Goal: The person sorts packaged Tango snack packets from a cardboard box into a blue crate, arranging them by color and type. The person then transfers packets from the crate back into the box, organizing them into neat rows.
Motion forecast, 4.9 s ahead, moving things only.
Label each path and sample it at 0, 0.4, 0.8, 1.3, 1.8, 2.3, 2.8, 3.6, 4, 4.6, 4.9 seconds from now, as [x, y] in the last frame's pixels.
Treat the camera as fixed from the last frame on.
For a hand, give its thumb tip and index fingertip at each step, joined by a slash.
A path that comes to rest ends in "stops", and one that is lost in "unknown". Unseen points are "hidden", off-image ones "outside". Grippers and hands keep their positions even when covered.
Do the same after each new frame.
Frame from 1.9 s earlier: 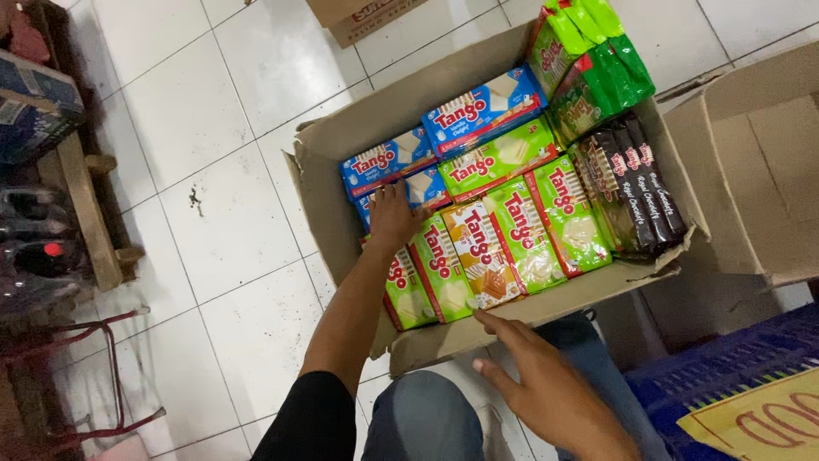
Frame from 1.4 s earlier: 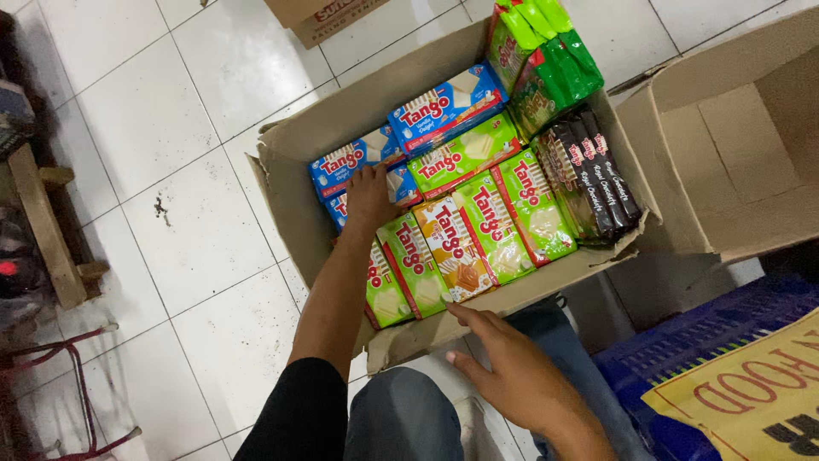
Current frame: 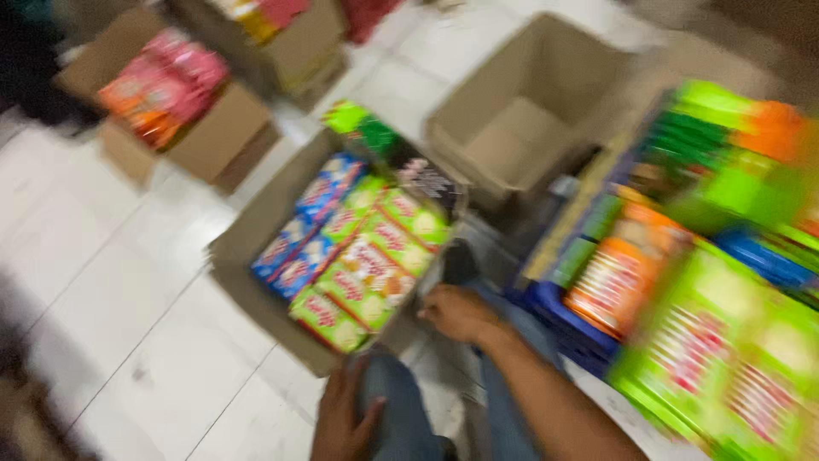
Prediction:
light green Tango wafer stack: [678, 339] [678, 339] [687, 344] [610, 354] [612, 313] [584, 304] [653, 272] [671, 279] [629, 258] [650, 262] [636, 259]
light green Tango wafer stack: hidden outside outside outside outside [798, 433] outside [810, 439] [808, 436] [813, 439] [812, 451]
left hand: [383, 405]/[365, 363] [507, 423]/[502, 383] [671, 397]/[644, 370] [580, 418]/[576, 387] [583, 377]/[572, 350] [556, 358]/[549, 340] [624, 324]/[604, 309] [709, 330]/[640, 264] [638, 279]/[596, 251] [663, 288]/[631, 235] [655, 282]/[621, 233]
right hand: [422, 320]/[430, 322] outside outside outside outside outside outside outside outside outside outside

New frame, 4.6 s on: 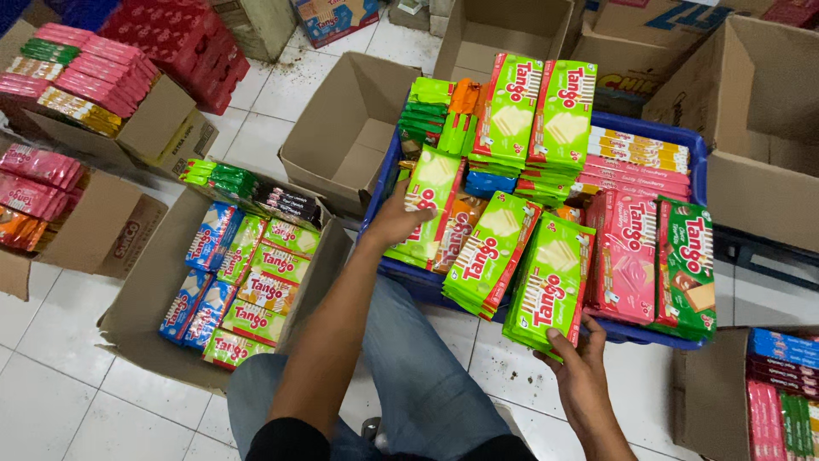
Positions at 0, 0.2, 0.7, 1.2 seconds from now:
left hand: [433, 218]/[415, 191] [426, 216]/[408, 192] [347, 300]/[324, 269] [265, 404]/[257, 384]
right hand: [555, 340]/[580, 321] [557, 345]/[577, 327] [555, 386]/[555, 360] [513, 458]/[516, 441]

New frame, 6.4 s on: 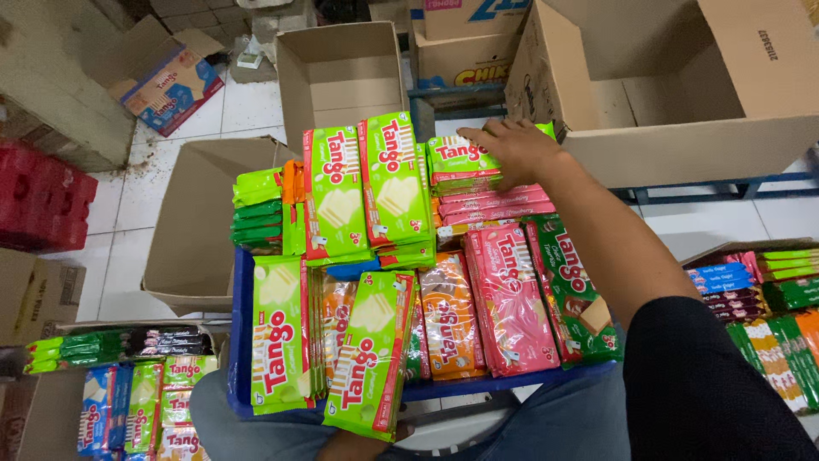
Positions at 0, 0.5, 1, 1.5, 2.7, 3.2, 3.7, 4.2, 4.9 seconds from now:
dark green Tango wafer stack: [572, 289] [572, 289] [572, 289] [555, 280] [630, 265] [507, 311] [519, 228] [499, 203] [491, 202]
pink Tango wafer stack: [509, 298] [509, 298] [509, 298] [509, 298] [355, 368] [260, 350] [265, 354] [270, 357] [262, 359]
right hand: [499, 198]/[463, 138] [499, 199]/[465, 140] [496, 203]/[467, 135] [537, 303]/[567, 255] [655, 278]/[653, 246] [501, 324]/[494, 268] [524, 276]/[474, 216] [509, 234]/[460, 201] [512, 255]/[495, 189]

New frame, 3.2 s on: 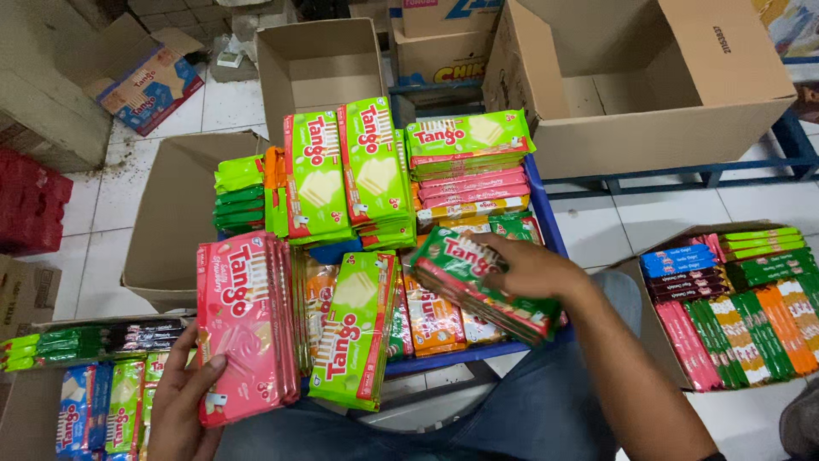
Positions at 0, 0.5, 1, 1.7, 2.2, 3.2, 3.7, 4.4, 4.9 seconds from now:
dark green Tango wafer stack: [484, 282] [493, 204] [475, 183] [467, 182] [472, 175] stops
pink Tango wafer stack: [247, 328] [251, 332] [257, 335] [249, 337] [441, 329] [497, 289] [523, 248] [525, 252] [525, 256]
left hand: [220, 366]/[206, 327] [229, 367]/[216, 332] [233, 370]/[218, 332] [231, 382]/[209, 340] [428, 375]/[398, 308] [473, 269]/[439, 248] [521, 313]/[502, 280] [492, 371]/[482, 324] [389, 350]/[337, 295]
right hand: [478, 292]/[470, 242] [499, 248]/[451, 192] [485, 212]/[438, 181] [488, 232]/[470, 168] [496, 343]/[480, 290] [481, 390]/[492, 341] [507, 293]/[527, 245] [509, 299]/[533, 240] [509, 307]/[524, 242]

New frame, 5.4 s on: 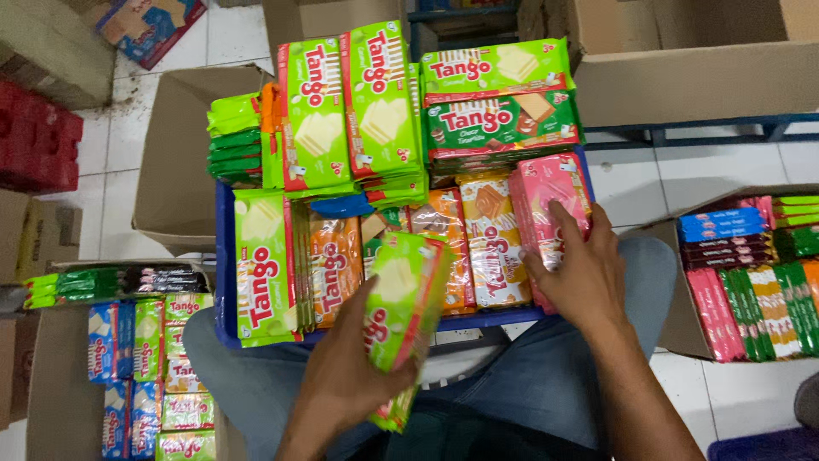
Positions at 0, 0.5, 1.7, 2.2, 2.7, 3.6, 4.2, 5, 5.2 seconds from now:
light green Tango wafer stack: [403, 320] [503, 239] [485, 244] stops
pink Tango wafer stack: [555, 224] [582, 227] [535, 227] [531, 243] stops
light green Tango wafer stack: [380, 100] [380, 100] [380, 100] [380, 100] [373, 105] [480, 254] [407, 284] [431, 258] [427, 254]
left hand: [413, 372]/[373, 282] [526, 292]/[471, 223] [484, 290]/[447, 227] [373, 222]/[367, 155] [399, 179]/[417, 143] [424, 345]/[387, 253] [400, 301]/[386, 267] [432, 280]/[411, 246] [409, 255]/[396, 235]
right hand: [531, 265]/[556, 209] [536, 260]/[559, 213] [539, 257]/[552, 214] [452, 289]/[459, 237] [457, 284]/[459, 241] [470, 306]/[512, 240] [416, 340]/[444, 276] [437, 345]/[431, 292] [435, 342]/[428, 299]

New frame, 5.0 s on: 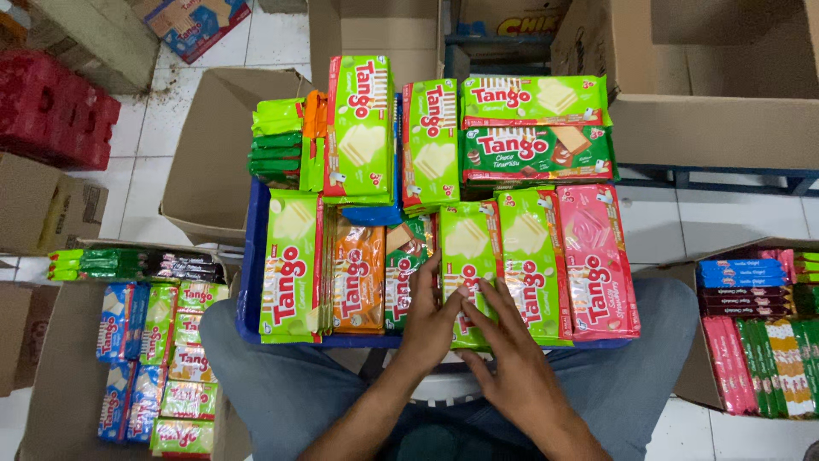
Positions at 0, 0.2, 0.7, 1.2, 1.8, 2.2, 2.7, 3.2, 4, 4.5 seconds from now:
light green Tango wafer stack: [430, 143] [430, 143] [430, 141] [467, 110] [249, 248] [268, 260] [249, 261] stops
light green Tango wafer stack: [360, 127] [360, 127] [360, 127] [360, 127] [360, 127] [360, 127] [360, 127] [393, 148] [578, 278] [562, 275]
blue Tango wafer stack: [374, 214] [374, 214] [374, 214] [374, 214] [374, 214] [374, 214] [374, 214] [374, 214] [374, 153] [414, 220]
left hand: [461, 295]/[442, 259] [442, 267]/[428, 247] [437, 178]/[436, 193] [452, 167]/[431, 164] [242, 309]/[246, 291] [277, 327]/[265, 339] [387, 252]/[318, 191] [397, 207]/[357, 172] [402, 209]/[352, 179] [350, 259]/[359, 240]
right hand: [462, 360]/[463, 306] [459, 357]/[459, 313] [461, 359]/[458, 317] [469, 349]/[451, 316] [443, 344]/[432, 299] [444, 351]/[433, 304] [431, 354]/[432, 301] [450, 308]/[457, 253] [593, 294]/[593, 271] [516, 301]/[529, 232]

